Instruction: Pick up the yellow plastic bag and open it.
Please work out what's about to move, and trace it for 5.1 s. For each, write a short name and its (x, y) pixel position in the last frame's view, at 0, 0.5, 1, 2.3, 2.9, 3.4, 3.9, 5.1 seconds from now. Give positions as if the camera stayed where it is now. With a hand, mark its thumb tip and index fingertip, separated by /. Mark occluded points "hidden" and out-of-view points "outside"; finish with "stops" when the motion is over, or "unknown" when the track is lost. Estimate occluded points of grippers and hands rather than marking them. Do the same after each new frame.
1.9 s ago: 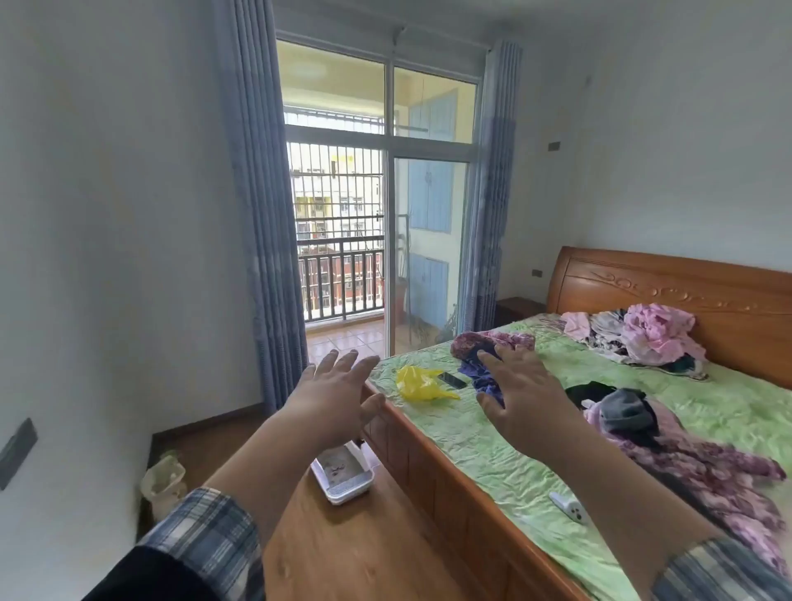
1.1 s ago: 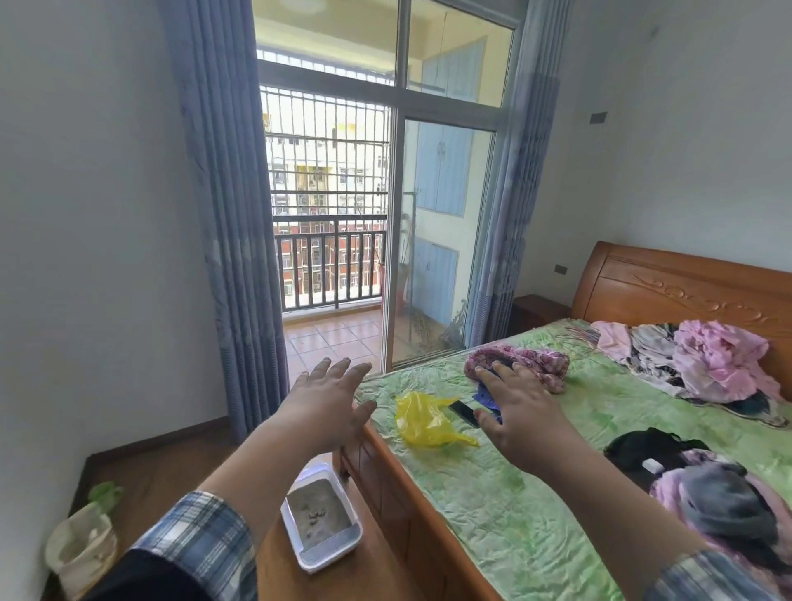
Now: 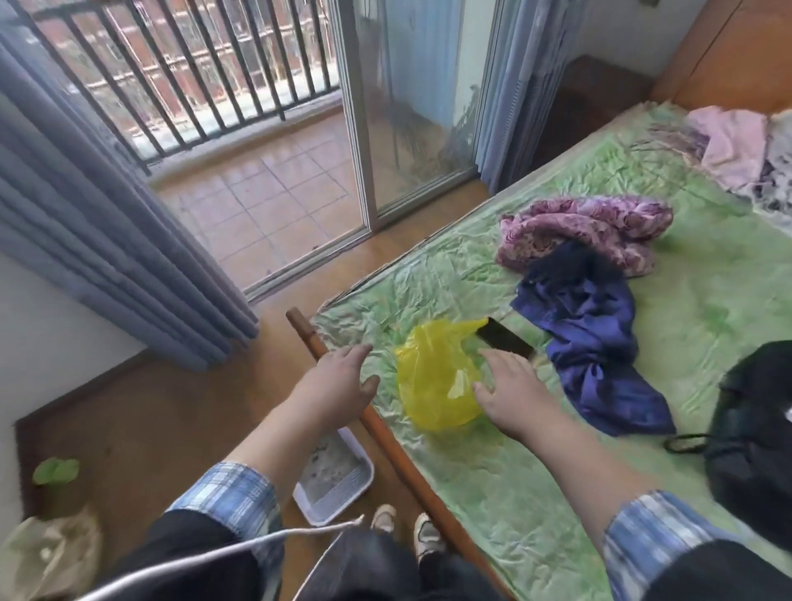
yellow plastic bag: (437, 374) (438, 371) (432, 377) (146, 535) outside outside outside outside
left hand: (377, 371)/(371, 337) (406, 359)/(399, 339) (404, 347)/(402, 344) outside outside outside outside outside
right hand: (476, 379)/(483, 347) (466, 402)/(479, 403) (459, 400)/(460, 401) (192, 553)/(178, 555) outside outside outside outside

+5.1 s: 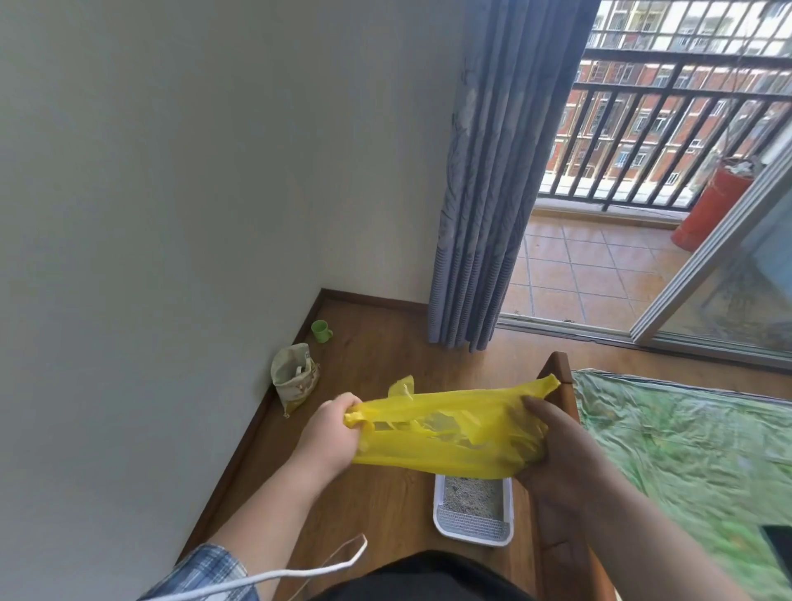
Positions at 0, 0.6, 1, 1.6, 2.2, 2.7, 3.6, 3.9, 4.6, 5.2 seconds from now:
yellow plastic bag: (448, 431) (433, 407) (408, 404) (291, 438) (337, 344) (373, 305) (415, 355) (429, 416) (434, 587) outside
left hand: (355, 421)/(366, 421) (354, 363)/(363, 353) (320, 414)/(330, 391) (213, 413)/(226, 415) (284, 338)/(288, 337) (328, 284)/(326, 292) (417, 315)/(413, 325) (443, 371)/(437, 379) (438, 532)/(435, 535) (454, 579)/(464, 554)
right hand: (515, 397)/(503, 404) (514, 416)/(503, 422) (489, 395)/(468, 388) (362, 429)/(357, 422) (401, 346)/(398, 337) (413, 321)/(418, 318) (440, 393)/(428, 391) (445, 483)/(426, 468) outside outside

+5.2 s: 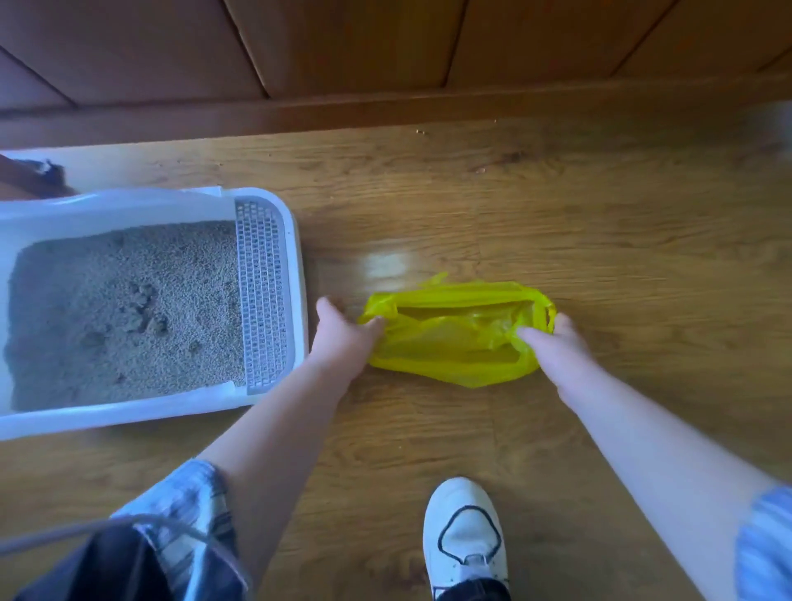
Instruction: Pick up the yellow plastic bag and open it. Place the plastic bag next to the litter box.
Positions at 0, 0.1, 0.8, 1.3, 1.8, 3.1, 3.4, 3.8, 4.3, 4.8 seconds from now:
yellow plastic bag: (458, 332) (455, 330) (443, 328) (405, 346) stops
left hand: (386, 317)/(331, 301) (378, 331)/(339, 298) (402, 357)/(419, 333) (174, 532)/(210, 407) unknown
right hand: (516, 330)/(530, 319) (533, 327)/(562, 309) (486, 344)/(476, 310) (584, 382)/(534, 295) unknown

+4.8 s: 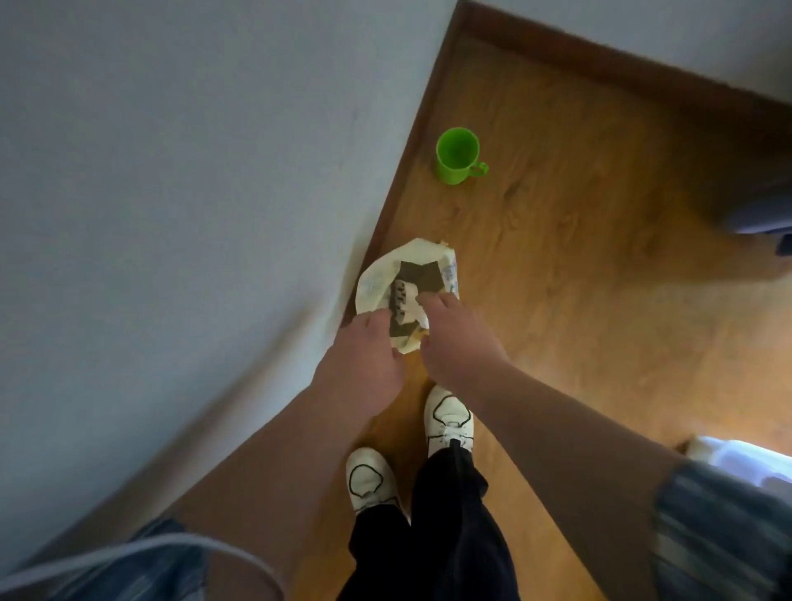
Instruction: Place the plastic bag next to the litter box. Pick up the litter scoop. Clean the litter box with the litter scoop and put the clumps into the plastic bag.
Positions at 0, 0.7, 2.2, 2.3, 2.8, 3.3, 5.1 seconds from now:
white slotted litter scoop: (410, 304) (435, 305) hidden hidden hidden hidden hidden
left hand: (399, 345)/(391, 308) (416, 349)/(407, 308) unknown
right hand: (432, 333)/(421, 291) (463, 340)/(450, 305) unknown

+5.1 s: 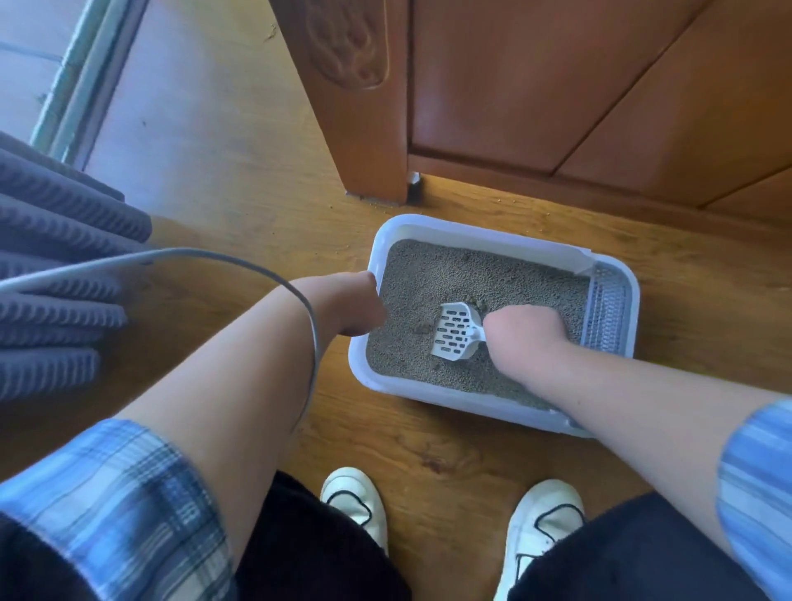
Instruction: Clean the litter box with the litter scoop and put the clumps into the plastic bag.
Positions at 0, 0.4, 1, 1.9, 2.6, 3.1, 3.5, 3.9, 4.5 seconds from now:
white slotted litter scoop: hidden (429, 332) (447, 327) (575, 356) (619, 353) outside outside outside (548, 349)
left hand: (377, 306)/(368, 291) (368, 290)/(360, 268) (409, 269)/(403, 259) (581, 287)/(572, 274) (573, 313)/(578, 279) (695, 400)/(688, 373) (673, 384)/(675, 349) (660, 368)/(656, 336) (448, 282)/(443, 253)

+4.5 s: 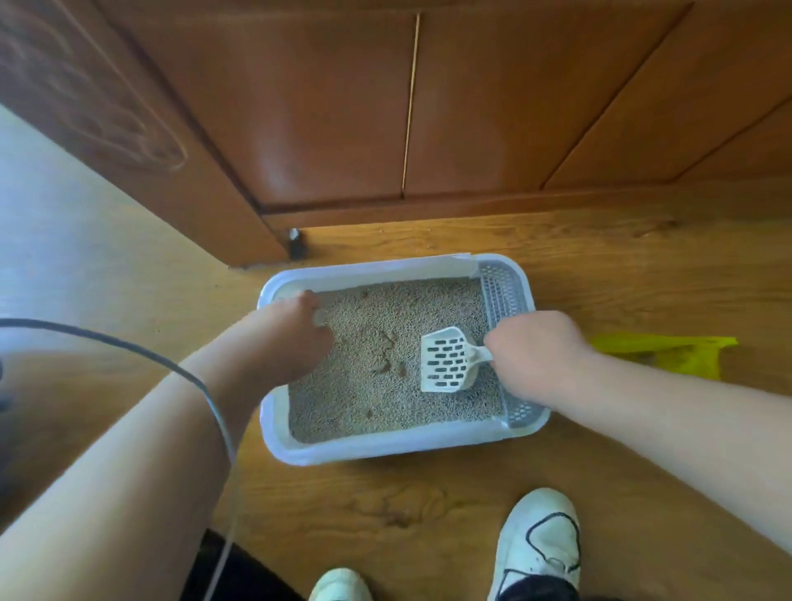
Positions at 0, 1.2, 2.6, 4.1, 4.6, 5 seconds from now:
white slotted litter scoop: (454, 359) (425, 348) (695, 401) (463, 347) (421, 347) (393, 363)
left hand: (324, 327)/(317, 299) (348, 331)/(333, 307) (567, 349)/(560, 327) (343, 318)/(337, 304) (310, 331)/(304, 316) (295, 334)/(288, 319)
right hand: (511, 352)/(507, 361) (471, 364)/(463, 342) (742, 430)/(745, 440) (506, 345)/(499, 352) (470, 337)/(467, 340) (434, 355)/(435, 362)

